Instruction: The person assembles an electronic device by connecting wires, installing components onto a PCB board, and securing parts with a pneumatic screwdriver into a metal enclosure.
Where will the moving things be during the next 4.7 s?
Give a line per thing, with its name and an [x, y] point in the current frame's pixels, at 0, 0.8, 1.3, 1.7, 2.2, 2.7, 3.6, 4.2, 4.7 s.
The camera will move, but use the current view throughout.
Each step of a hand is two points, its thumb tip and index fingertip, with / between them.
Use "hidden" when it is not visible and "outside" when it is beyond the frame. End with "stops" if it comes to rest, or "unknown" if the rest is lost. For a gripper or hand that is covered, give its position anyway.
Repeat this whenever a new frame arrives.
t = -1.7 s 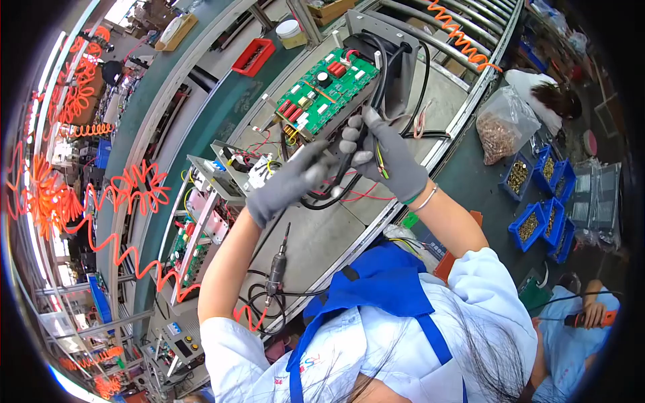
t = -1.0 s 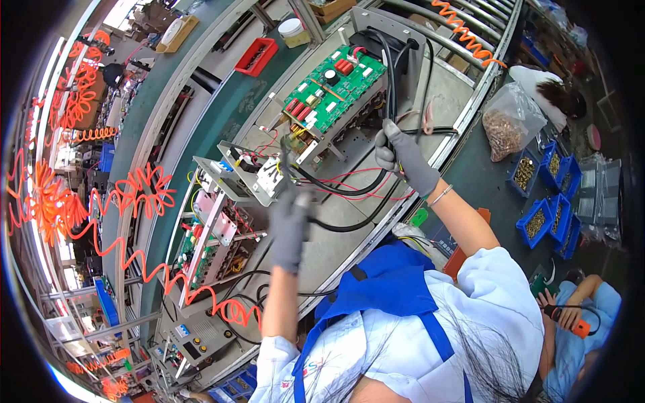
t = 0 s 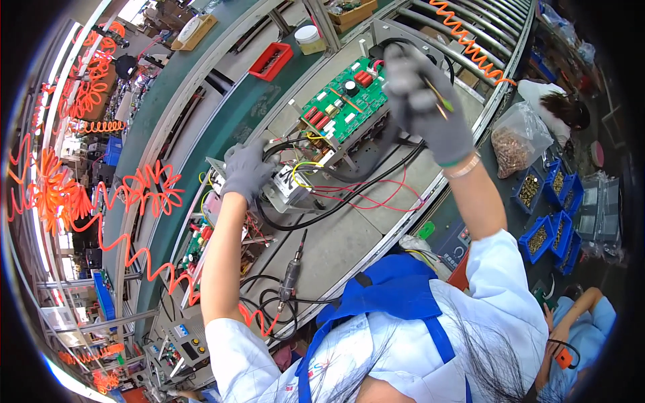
metal chassis with green circuit board: [341, 119] [346, 116] [346, 116] [345, 126] [350, 114] [350, 117] [342, 119] [349, 122] [354, 120]
thick black power cable: [317, 219] [332, 206] [353, 187] [363, 176] [366, 187] [352, 187] stops
left hand: [274, 152]/[265, 135] [258, 137]/[255, 136] [261, 134]/[256, 131] [266, 140]/[264, 137] [375, 46]/[379, 39] [376, 54]/[380, 42] [377, 48]/[376, 48] [391, 48]/[386, 47] [284, 127]/[269, 99]
right hand: [412, 74]/[395, 68] [423, 108]/[418, 108] [430, 81]/[438, 68] [400, 8]/[403, 3] [463, 125]/[460, 122] [421, 88]/[420, 97] [414, 78]/[414, 91] [418, 80]/[417, 95] [432, 54]/[430, 51]

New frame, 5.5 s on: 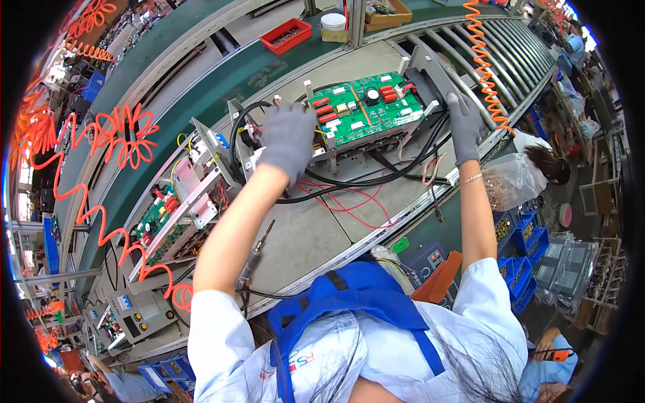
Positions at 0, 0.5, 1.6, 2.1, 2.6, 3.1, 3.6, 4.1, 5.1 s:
yellow-green ground wire: hidden [322, 117] [360, 126] [361, 109] [387, 114] [373, 129] stops
left hand: [301, 132]/[306, 119] [308, 95]/[311, 83] [347, 168]/[345, 154] [357, 104]/[360, 98] [333, 136]/[333, 125] [307, 216]/[308, 202] [329, 187]/[327, 182] [315, 176]/[309, 165] [249, 313]/[241, 301]
right hand: [451, 98]/[462, 97] [333, 106]/[333, 89] [383, 126]/[381, 113] [374, 111]/[371, 98] [422, 108]/[415, 103] [404, 194]/[397, 192] [334, 191]/[332, 192] [335, 197]/[338, 188] [255, 255]/[258, 254]

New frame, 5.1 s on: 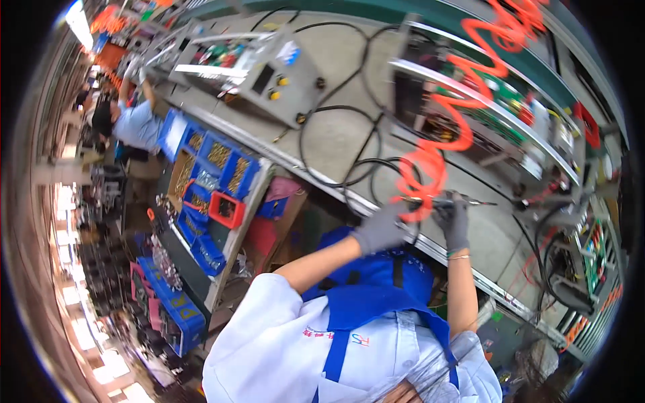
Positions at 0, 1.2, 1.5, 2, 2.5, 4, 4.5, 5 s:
pneumatic screwdriver with orange hose: [445, 203] [453, 290] [480, 299] [493, 312] [497, 307] [491, 279] [490, 267] [489, 266]
left hand: [406, 227]/[409, 210] [229, 178]/[227, 175] [235, 144]/[231, 146] [516, 230]/[506, 233] [522, 244]/[510, 246] [518, 226]/[519, 222] [522, 222]/[524, 216] [516, 220]/[521, 214]
right hand: [457, 198]/[451, 197] [449, 279]/[443, 275] [460, 300]/[463, 288] [469, 323]/[490, 298] [482, 322]/[494, 296] [485, 288]/[496, 274] [483, 277]/[497, 265] [484, 274]/[500, 265]

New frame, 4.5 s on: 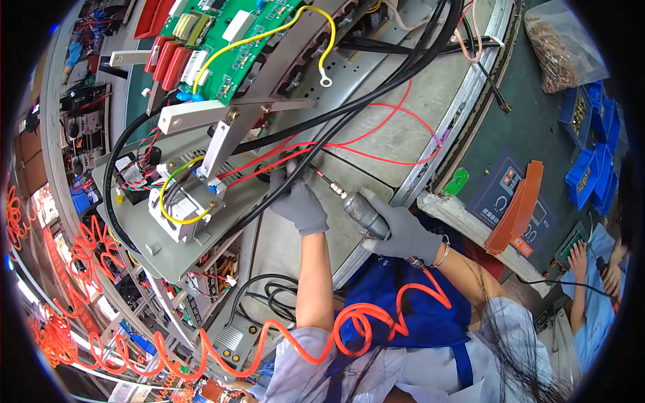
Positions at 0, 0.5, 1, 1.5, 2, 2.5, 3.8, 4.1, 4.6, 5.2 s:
thick black power cable: [317, 146] [317, 146] [317, 146] [317, 146] [317, 146] [317, 146] [260, 179] [250, 194] [258, 161] [254, 249]
pneumatic screwdriver with orange hose: [364, 215] [364, 212] [362, 211] [362, 209] [361, 209] [379, 237] [297, 247] stops
left hand: [291, 163]/[284, 155] [296, 161]/[287, 147] [294, 154]/[288, 148] [294, 154]/[289, 146] [296, 152]/[289, 144] [326, 207]/[308, 192] [176, 372]/[159, 363] [127, 202]/[95, 188] [104, 176]/[101, 172] [315, 355]/[302, 354]
right hand: [369, 245]/[365, 192] [366, 242]/[366, 187] [365, 236]/[364, 186] [363, 235]/[363, 185] [362, 234]/[364, 185] [378, 263]/[380, 211] [260, 223]/[271, 199] [266, 216]/[265, 174] [421, 234]/[426, 209] [208, 17]/[181, 11]

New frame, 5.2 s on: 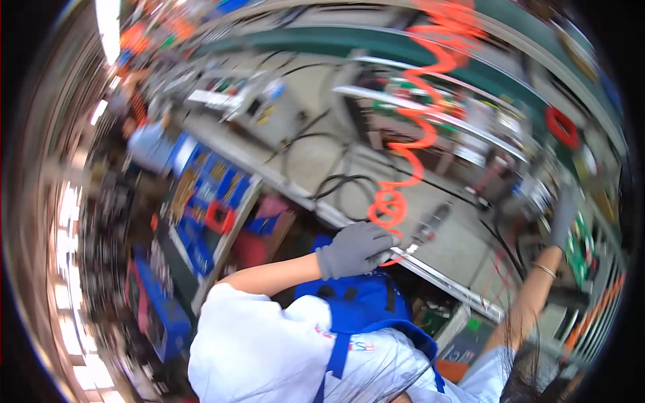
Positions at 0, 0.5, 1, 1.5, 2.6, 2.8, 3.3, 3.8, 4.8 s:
pneumatic screwdriver with orange hose: [430, 225] [430, 225] [430, 225] [430, 225] [430, 225] [430, 225] [430, 225] [430, 225] [415, 237]
rectangular silver metal plate: hidden hidden hidden [163, 259] [528, 242] [566, 220] [542, 199] stops
left hand: [388, 255]/[396, 243] [220, 254]/[217, 251] [197, 266]/[196, 269] [161, 265]/[161, 268] [476, 288]/[477, 277] [533, 222]/[546, 209] [528, 166]/[526, 161] [532, 176]/[538, 177] [233, 226]/[227, 222]
right hand: [560, 192]/[567, 179] [564, 155]/[578, 148] [321, 165]/[330, 137] [298, 180]/[301, 155] [519, 271]/[515, 268] [563, 247]/[558, 254] [538, 220]/[547, 218] [536, 229]/[548, 223] [417, 238]/[409, 225]

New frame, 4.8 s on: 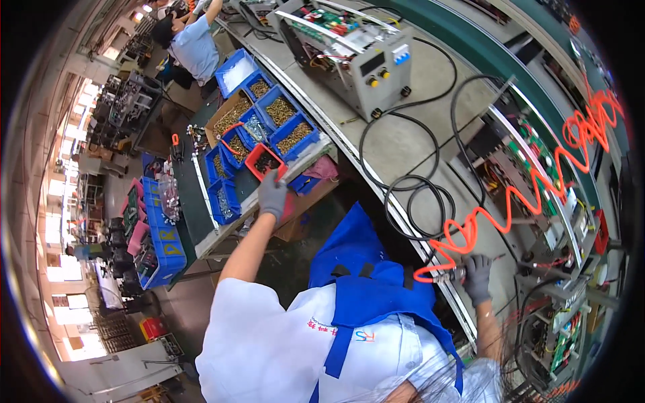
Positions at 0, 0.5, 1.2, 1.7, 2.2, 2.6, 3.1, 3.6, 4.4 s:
pneumatic screwdriver with orange hose: [464, 271] [505, 333] [522, 355] outside outside hidden hidden hidden hidden
rectangular silver metal plate: [569, 292] [569, 292] [569, 292] [569, 292] [569, 292] [569, 292] [566, 304] stops
left hand: [284, 179]/[278, 172] [268, 176]/[266, 172] [311, 116]/[324, 116] [503, 308]/[498, 316] [525, 332]/[518, 342] [545, 331]/[531, 340] [551, 316]/[544, 321] [548, 320]/[544, 322] [546, 319]/[542, 321]
right hand: [465, 273]/[466, 260] [503, 361]/[517, 327] [507, 339]/[532, 321] outside outside unknown

